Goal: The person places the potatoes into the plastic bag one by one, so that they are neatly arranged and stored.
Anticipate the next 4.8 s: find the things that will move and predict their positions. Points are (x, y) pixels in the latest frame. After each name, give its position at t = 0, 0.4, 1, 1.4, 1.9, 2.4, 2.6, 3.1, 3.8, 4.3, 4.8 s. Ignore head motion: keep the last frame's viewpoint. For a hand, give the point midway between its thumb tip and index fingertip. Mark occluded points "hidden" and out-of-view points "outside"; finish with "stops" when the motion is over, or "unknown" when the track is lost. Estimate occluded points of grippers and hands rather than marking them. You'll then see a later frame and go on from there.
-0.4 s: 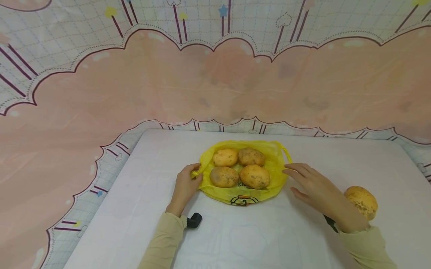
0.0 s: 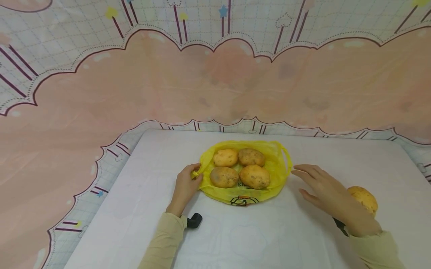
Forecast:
yellow-brown potato: (362, 202) (362, 202) (362, 202) (362, 202) (362, 202) (362, 202) (362, 202) (355, 200) (356, 201) (353, 193) (348, 187)
right hand: (288, 180) (299, 181) (306, 184) (316, 187) (326, 189) (335, 194) (337, 196) (341, 199) (340, 201) (336, 195) (331, 191)

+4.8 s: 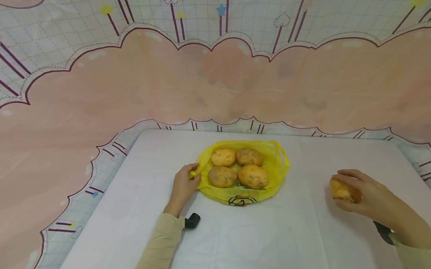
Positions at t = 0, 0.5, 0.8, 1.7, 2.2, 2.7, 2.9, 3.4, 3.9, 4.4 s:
yellow-brown potato: (345, 191) (335, 189) (329, 188) (310, 186) (301, 183) (291, 179) (286, 177) (275, 175) (264, 173) (253, 166)
right hand: (328, 191) (319, 191) (314, 191) (295, 188) (288, 184) (276, 181) (271, 180) (261, 176) (250, 172) (238, 167)

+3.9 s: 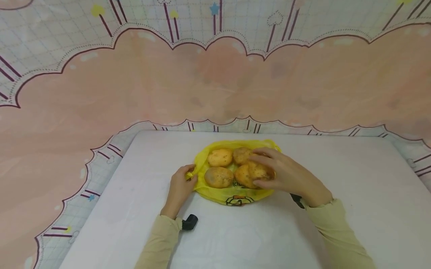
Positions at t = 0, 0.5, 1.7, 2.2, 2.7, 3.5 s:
yellow-brown potato: (261, 171) (249, 165) (237, 162) (235, 162) (234, 162) hidden
right hand: (246, 171) (235, 166) (225, 160) (223, 160) (222, 162) unknown

